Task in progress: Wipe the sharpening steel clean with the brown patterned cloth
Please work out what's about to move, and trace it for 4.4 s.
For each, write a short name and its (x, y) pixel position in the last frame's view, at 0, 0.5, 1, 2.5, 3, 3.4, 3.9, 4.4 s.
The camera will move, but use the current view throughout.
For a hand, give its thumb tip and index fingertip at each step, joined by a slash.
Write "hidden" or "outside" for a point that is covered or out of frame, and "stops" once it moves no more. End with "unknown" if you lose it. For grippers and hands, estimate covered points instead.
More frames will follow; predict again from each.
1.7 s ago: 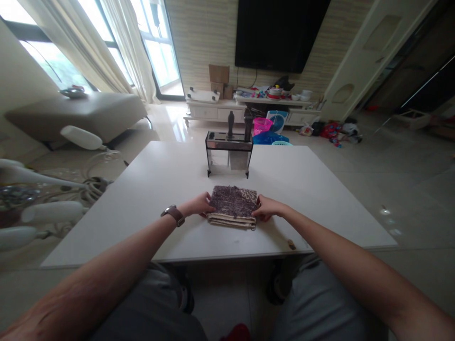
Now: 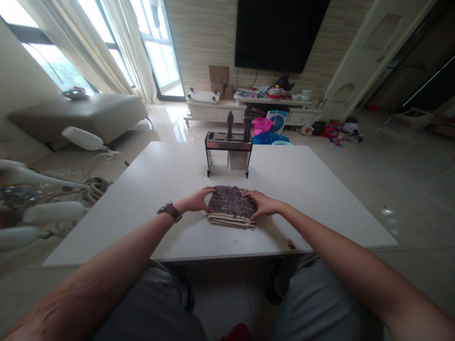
left hand: (214, 212)/(218, 192) (214, 210)/(214, 198) (215, 202)/(216, 197) stops

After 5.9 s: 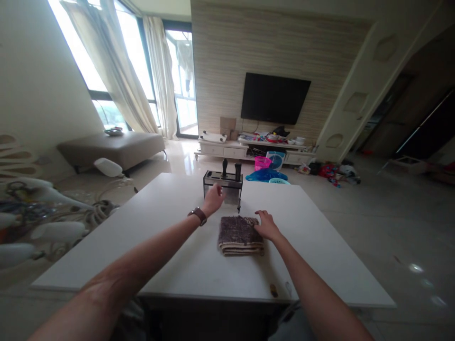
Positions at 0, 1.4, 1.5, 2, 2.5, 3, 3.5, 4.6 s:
brown patterned cloth: (240, 234) (240, 234) (240, 234) (240, 234) (241, 233) (236, 228) (224, 222) (220, 228)
black-handled sharpening steel: (224, 178) (195, 214) (195, 216) (172, 234) (196, 228) (217, 222) (218, 223) (225, 231)
left hand: (225, 195)/(223, 190) (200, 200)/(197, 201) (200, 203)/(197, 197) (155, 229)/(163, 223) unknown
right hand: (258, 227)/(253, 212) (255, 222)/(255, 219) (255, 222)/(255, 220) (256, 225)/(256, 223) (256, 231)/(258, 232) (244, 225)/(239, 225) (233, 218)/(229, 214) (224, 235)/(223, 234)

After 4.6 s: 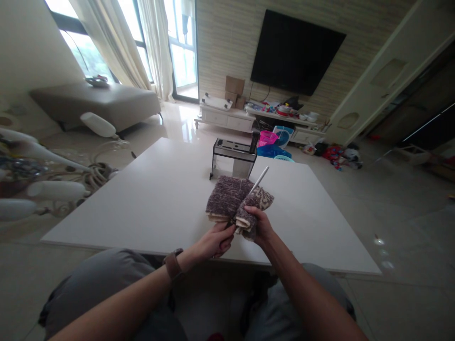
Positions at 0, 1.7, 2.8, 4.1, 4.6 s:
brown patterned cloth: (239, 201) (247, 208) hidden (245, 208) (244, 209)
left hand: (237, 225)/(231, 233) (238, 232)/(235, 239) (229, 216)/(227, 229) (235, 227)/(235, 231) (236, 226)/(236, 232)

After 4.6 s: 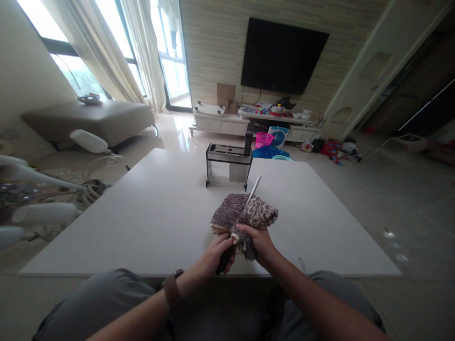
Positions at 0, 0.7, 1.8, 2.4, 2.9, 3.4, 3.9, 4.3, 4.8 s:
brown patterned cloth: (243, 217) (299, 190) (246, 211) (294, 192) (246, 214) (249, 212) (279, 194) (286, 193) (290, 192)
black-handled sharpening steel: (241, 218) (248, 225) (244, 214) (243, 220) (245, 215) (245, 216) (249, 230) stops
left hand: (236, 237)/(236, 244) (237, 238)/(236, 250) (238, 237)/(238, 237) (235, 237)/(233, 246) (238, 244)/(237, 237) (238, 242)/(234, 248) (241, 248)/(242, 254) (242, 250)/(241, 258) (241, 248)/(241, 258)
right hand: (237, 225)/(239, 220) (287, 190)/(288, 192) (240, 221)/(243, 216) (285, 191)/(284, 191) (237, 226)/(239, 222) (240, 220)/(243, 216) (270, 198)/(274, 195) (276, 195)/(280, 193) (281, 194)/(285, 191)

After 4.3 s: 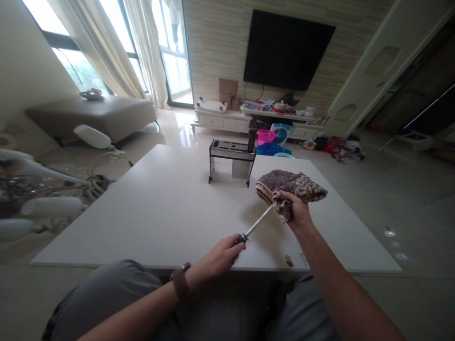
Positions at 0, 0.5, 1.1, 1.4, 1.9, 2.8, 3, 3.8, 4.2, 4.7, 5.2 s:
brown patterned cloth: (289, 189) (294, 188) (298, 186) (272, 195) (248, 210) (297, 184) (293, 188) (256, 203) (302, 185) (254, 204) (251, 207)
black-handled sharpening steel: (254, 226) (254, 228) (252, 219) (242, 211) (243, 214) (253, 223) (246, 215) (247, 219) (253, 225) (244, 209) (246, 210)
left hand: (246, 244)/(245, 252) (245, 242)/(244, 251) (241, 235)/(239, 244) (235, 227)/(235, 235) (239, 231)/(239, 235) (243, 237)/(242, 246) (238, 231)/(238, 239) (239, 230)/(242, 245) (240, 238)/(243, 250) (240, 231)/(240, 230) (242, 236)/(243, 232)
right hand: (280, 191)/(284, 189) (284, 190)/(288, 188) (289, 186)/(288, 187) (265, 201)/(266, 199) (241, 220)/(245, 214) (287, 186)/(290, 186) (285, 187)/(286, 186) (250, 210)/(252, 207) (292, 184)/(293, 184) (247, 213)/(247, 210) (242, 215)/(245, 208)

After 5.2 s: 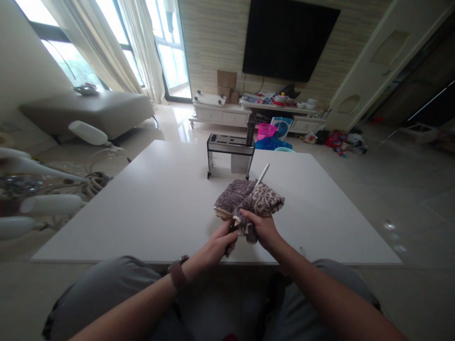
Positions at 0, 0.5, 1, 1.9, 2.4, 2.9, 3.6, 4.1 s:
brown patterned cloth: (249, 202) (283, 182) (279, 186) (262, 194) (303, 181) (249, 203) (260, 196) (302, 181)
black-handled sharpening steel: (244, 206) (250, 217) (235, 206) (247, 214) (250, 218) (240, 207) (245, 214) (246, 215)
left hand: (240, 232)/(242, 227) (242, 229)/(244, 239) (234, 223)/(231, 224) (240, 227)/(241, 239) (239, 231)/(239, 243) (238, 223)/(237, 228) (236, 225)/(241, 241) (237, 227)/(237, 241)
right hand: (241, 210)/(244, 204) (273, 185)/(278, 182) (271, 187)/(273, 185) (254, 198)/(258, 195) (293, 180)/(295, 179) (241, 211)/(243, 205) (252, 201)/(257, 199) (292, 179)/(294, 178)

